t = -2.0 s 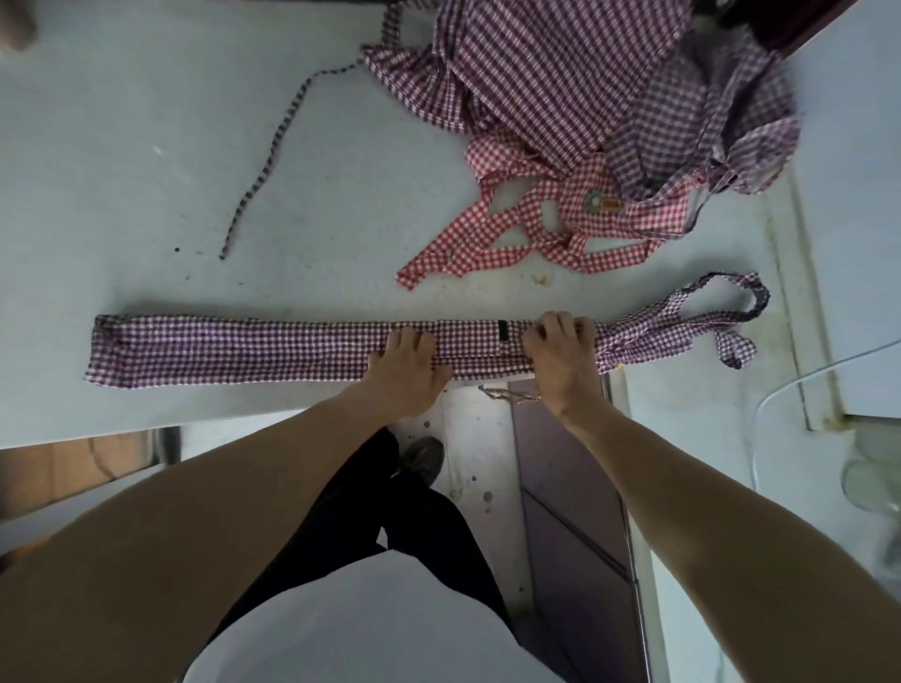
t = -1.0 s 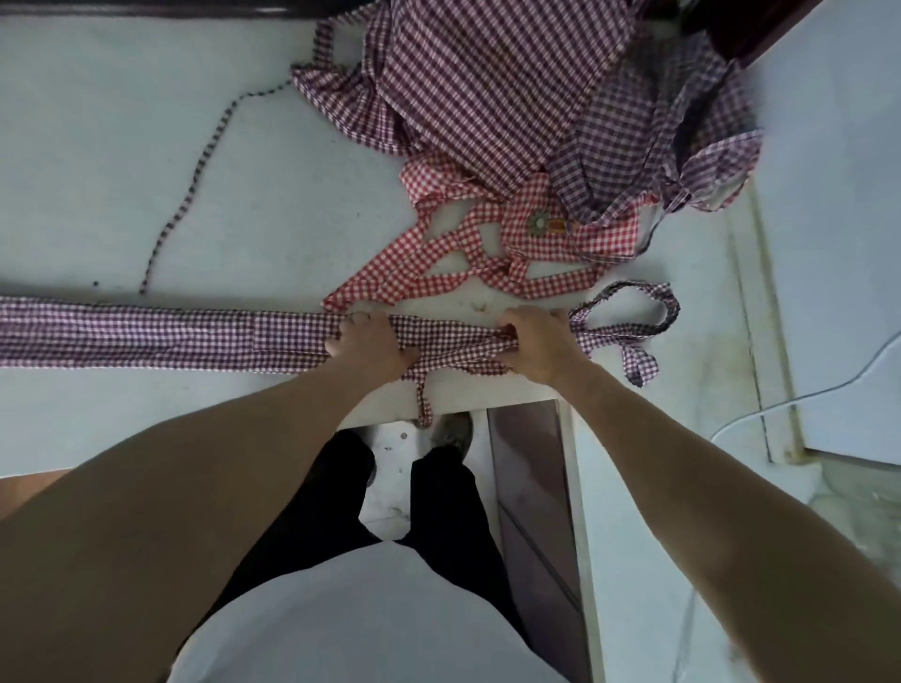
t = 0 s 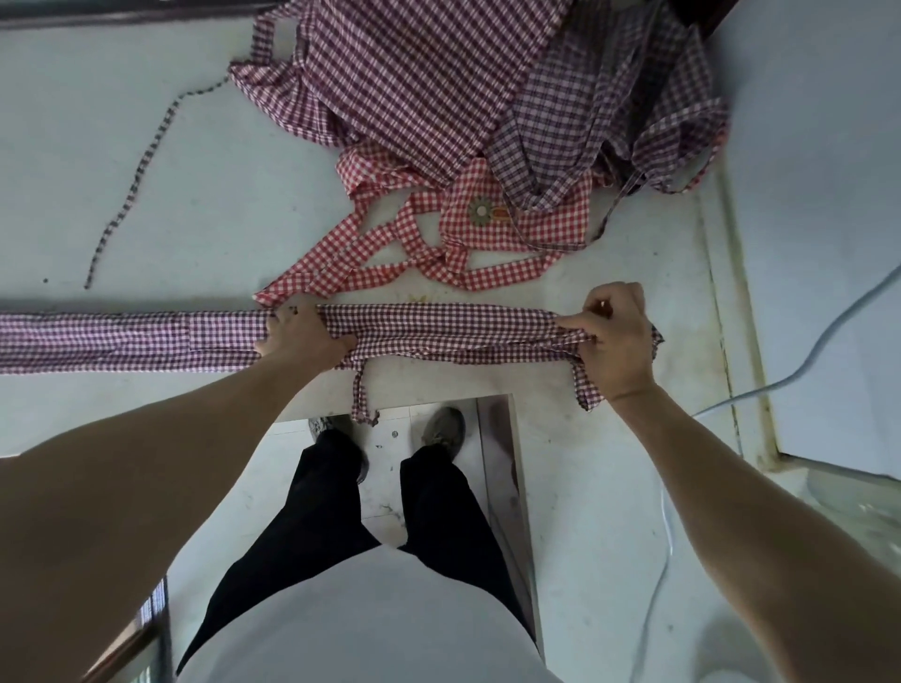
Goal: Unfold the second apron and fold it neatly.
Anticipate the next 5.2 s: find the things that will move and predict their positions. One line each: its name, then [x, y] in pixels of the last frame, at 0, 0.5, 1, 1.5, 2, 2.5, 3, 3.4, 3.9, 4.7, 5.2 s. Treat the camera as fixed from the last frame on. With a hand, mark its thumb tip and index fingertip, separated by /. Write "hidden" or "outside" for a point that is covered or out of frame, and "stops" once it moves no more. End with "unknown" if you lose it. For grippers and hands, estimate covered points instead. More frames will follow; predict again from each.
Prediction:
maroon checkered apron with black zipper: [275, 338] [282, 340] [323, 344] [308, 346] [301, 346] [298, 344] [302, 346] [307, 345] [256, 345] [250, 349] [242, 352]
left hand: [354, 343]/[308, 303] [349, 344]/[304, 308] [462, 372]/[454, 343] [427, 365]/[410, 341] [428, 363]/[409, 339] [429, 363]/[410, 337] [433, 355]/[413, 324] [513, 386]/[505, 344] [438, 346]/[431, 325] [403, 350]/[392, 339] [402, 367]/[420, 346]
right hand: [589, 322]/[567, 318] [617, 377]/[633, 363] [618, 331]/[608, 358] [606, 363]/[611, 364] [577, 355]/[612, 322] [547, 372]/[539, 330] [594, 327]/[585, 302] [545, 312]/[547, 278] [422, 347]/[432, 303] [463, 362]/[467, 363] [473, 367]/[505, 356]

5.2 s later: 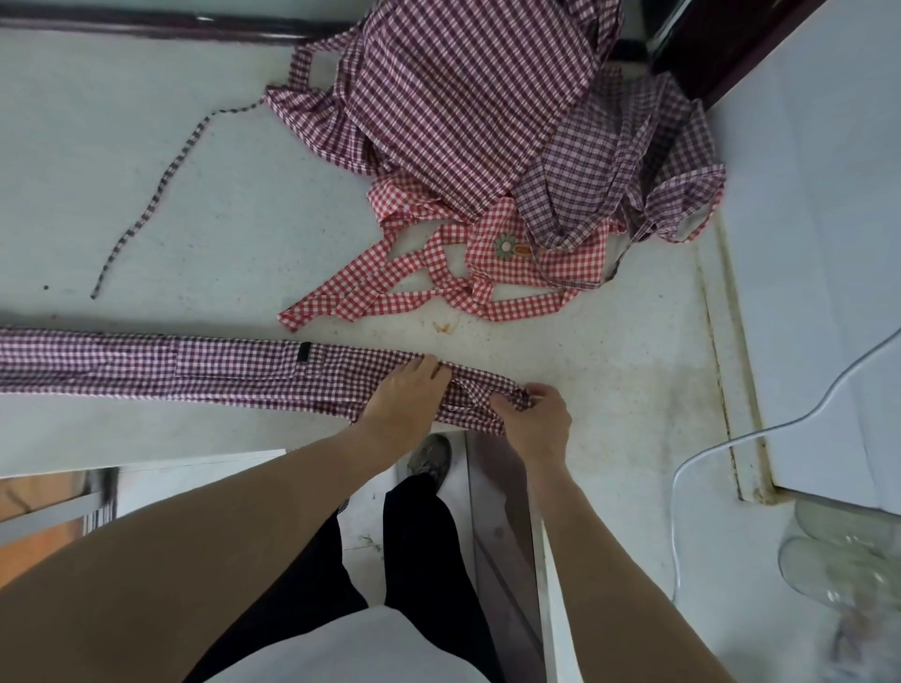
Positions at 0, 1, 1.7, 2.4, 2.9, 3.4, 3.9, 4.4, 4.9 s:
maroon checkered apron with black zipper: [265, 373] [224, 372] [208, 370] [180, 378] [136, 383] [120, 381] [104, 377] [217, 361] [356, 382]
left hand: [428, 394]/[445, 373] [434, 370]/[424, 373] [400, 399]/[381, 369] [377, 394]/[389, 365] [324, 369]/[326, 367] [249, 364]/[225, 364] [194, 373]/[168, 343] [273, 373]/[298, 314] [440, 318]/[453, 249]
right hand: [497, 396]/[525, 387] [446, 365]/[460, 361] [416, 374]/[455, 369] [384, 341]/[384, 354] [361, 352]/[345, 355] [296, 382]/[330, 376] [237, 378]/[311, 374] [280, 365]/[304, 303] [421, 290]/[464, 248]

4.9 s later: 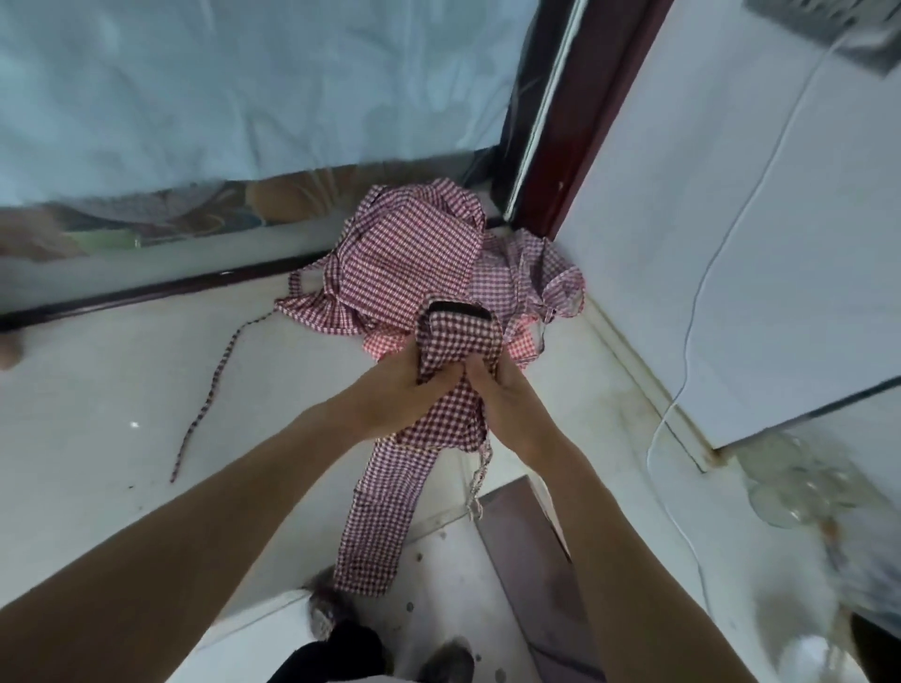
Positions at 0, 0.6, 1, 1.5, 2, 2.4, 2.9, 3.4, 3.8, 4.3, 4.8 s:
maroon checkered apron with black zipper: [436, 415] [562, 432] [631, 427] [601, 393] [522, 426] [509, 408] [539, 394] [592, 398] [594, 401] [542, 426] [517, 394]
left hand: [475, 359]/[462, 334] [584, 412]/[587, 347] [626, 424]/[618, 392] [590, 426]/[596, 413] [508, 335]/[540, 362] [505, 380]/[531, 366] [549, 380]/[559, 331] [572, 456]/[579, 433] [577, 425]/[593, 428] [542, 427]/[562, 408] [513, 393]/[535, 391]
right hand: [466, 345]/[467, 333] [575, 432]/[590, 351] [659, 405]/[650, 349] [626, 372]/[652, 328] [588, 358]/[590, 319] [630, 380]/[619, 347] [582, 396]/[578, 328] [613, 366]/[646, 319] [624, 391]/[628, 361] [606, 428]/[595, 400] [603, 429]/[611, 422]

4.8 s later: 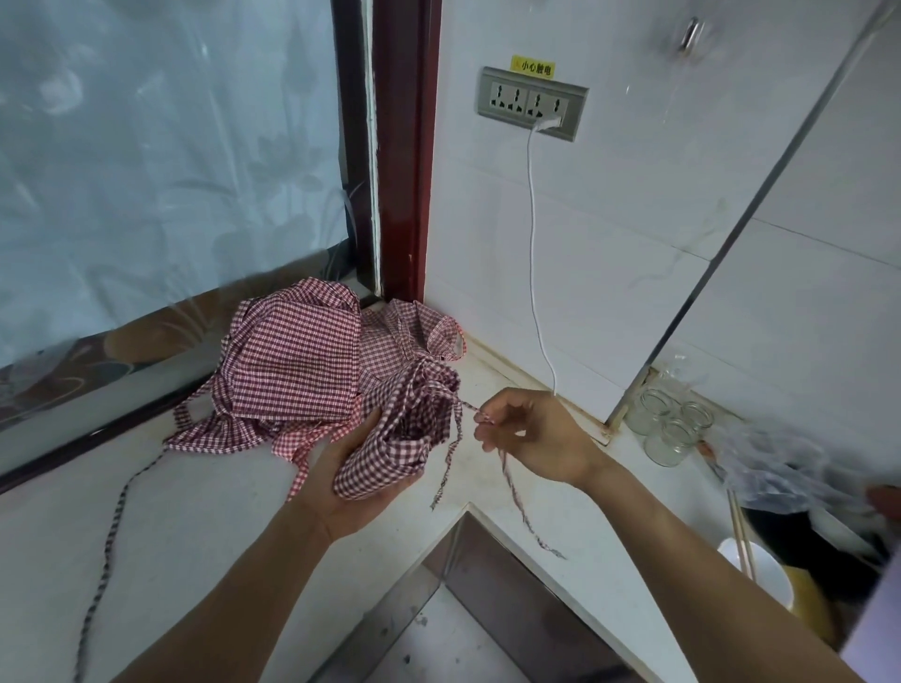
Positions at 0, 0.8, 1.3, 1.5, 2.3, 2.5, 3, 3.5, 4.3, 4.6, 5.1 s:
maroon checkered apron with black zipper: [400, 430] [407, 442] [407, 464] [367, 491] [344, 569] [335, 570] [338, 571] [342, 554] [360, 560] stops
left hand: [393, 429]/[417, 423] [412, 430]/[443, 431] [407, 442]/[391, 427] [377, 470]/[350, 473] [333, 571]/[312, 559] [299, 560]/[287, 547] [333, 550]/[334, 529] [344, 558]/[349, 557] [354, 550]/[359, 554] [353, 551]/[356, 553] [353, 569]/[353, 559]
right hand: [475, 431]/[477, 422] [452, 434]/[448, 442] [475, 465]/[490, 479] [468, 429]/[482, 450] [324, 556]/[317, 575] [334, 564]/[313, 568] [347, 562]/[335, 568] [365, 401]/[365, 402] [374, 526]/[372, 523] [373, 532]/[376, 521] [369, 547]/[368, 551]

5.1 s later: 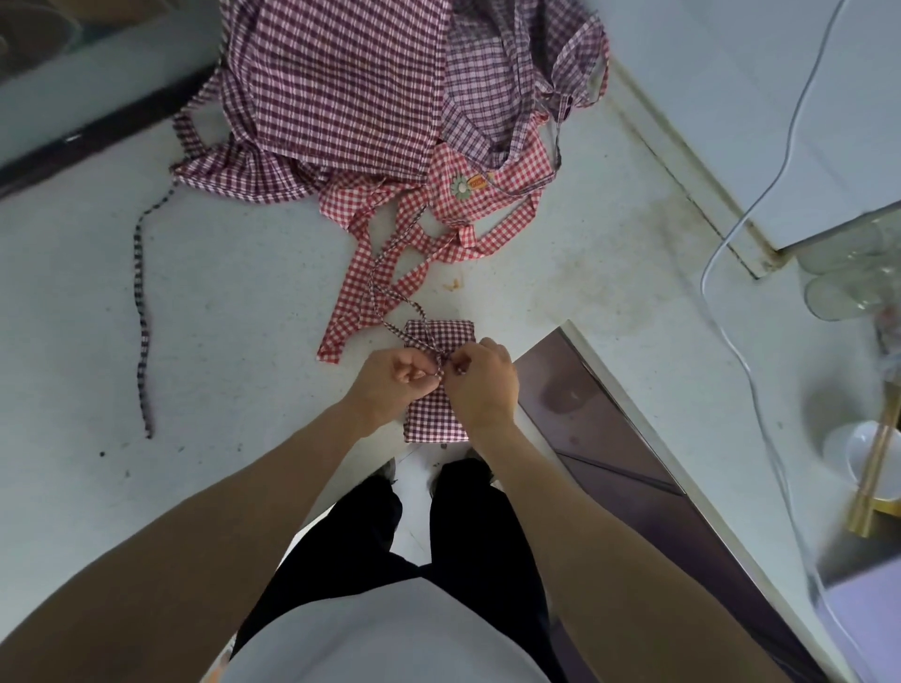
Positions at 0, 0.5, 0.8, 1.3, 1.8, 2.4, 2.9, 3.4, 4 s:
maroon checkered apron with black zipper: [439, 382] [439, 383] [438, 378] [430, 378] [437, 377] [430, 378] [425, 378] [427, 378] [428, 368]
left hand: [432, 383]/[435, 376] [450, 371]/[446, 357] [429, 367]/[426, 352] [365, 352]/[353, 327] [425, 380]/[422, 370] [421, 368]/[414, 369] [423, 359]/[418, 361] [422, 356]/[412, 375] [412, 365]/[398, 361]
right hand: [451, 361]/[449, 364] [451, 351]/[441, 370] [456, 340]/[457, 373] [449, 341]/[451, 371] [448, 348]/[451, 368] [438, 352]/[437, 363] [415, 385]/[425, 380] [501, 367]/[478, 375] [514, 312]/[496, 344]

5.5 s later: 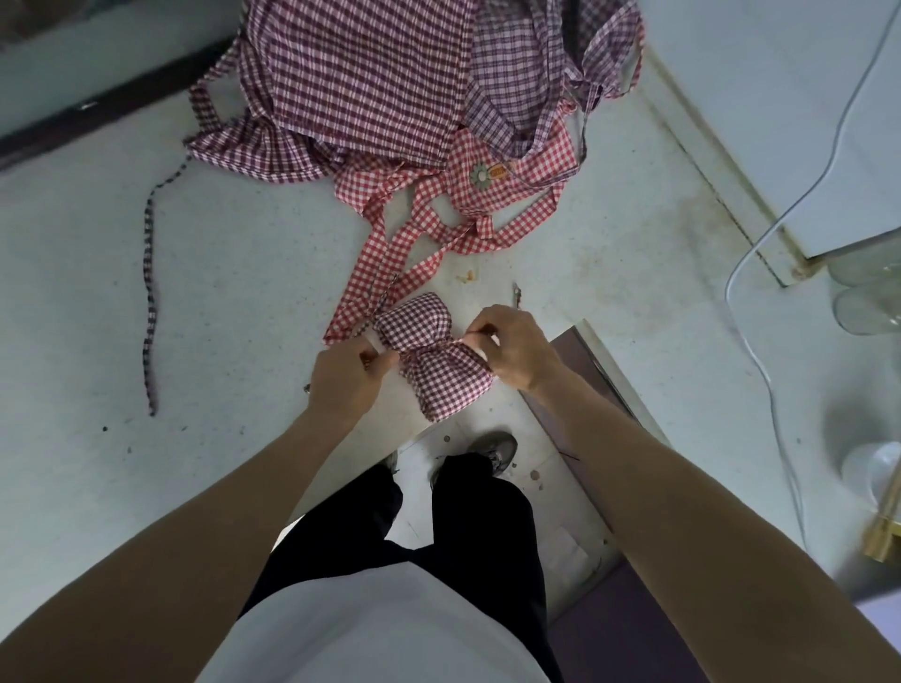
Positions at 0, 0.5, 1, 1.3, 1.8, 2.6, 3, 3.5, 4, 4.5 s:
maroon checkered apron with black zipper: [432, 355] [459, 341] [481, 344] [445, 363] [428, 362] [433, 366] [431, 362] [436, 367] stops
left hand: [396, 349]/[376, 354] [438, 326]/[420, 353] [486, 307]/[471, 337] [462, 336]/[464, 355] [459, 328]/[454, 340] [448, 341]/[451, 357] [450, 332]/[455, 352] [446, 330]/[444, 357] [446, 342]/[448, 336] [453, 345]/[456, 349]
right hand: [465, 338]/[465, 341] [478, 328]/[486, 334] [497, 337]/[529, 346] [477, 345]/[494, 357] [461, 346]/[474, 361] [454, 362]/[453, 352] [439, 350]/[447, 338] [451, 353]/[465, 353] [450, 363]/[445, 361] [434, 354]/[439, 371]

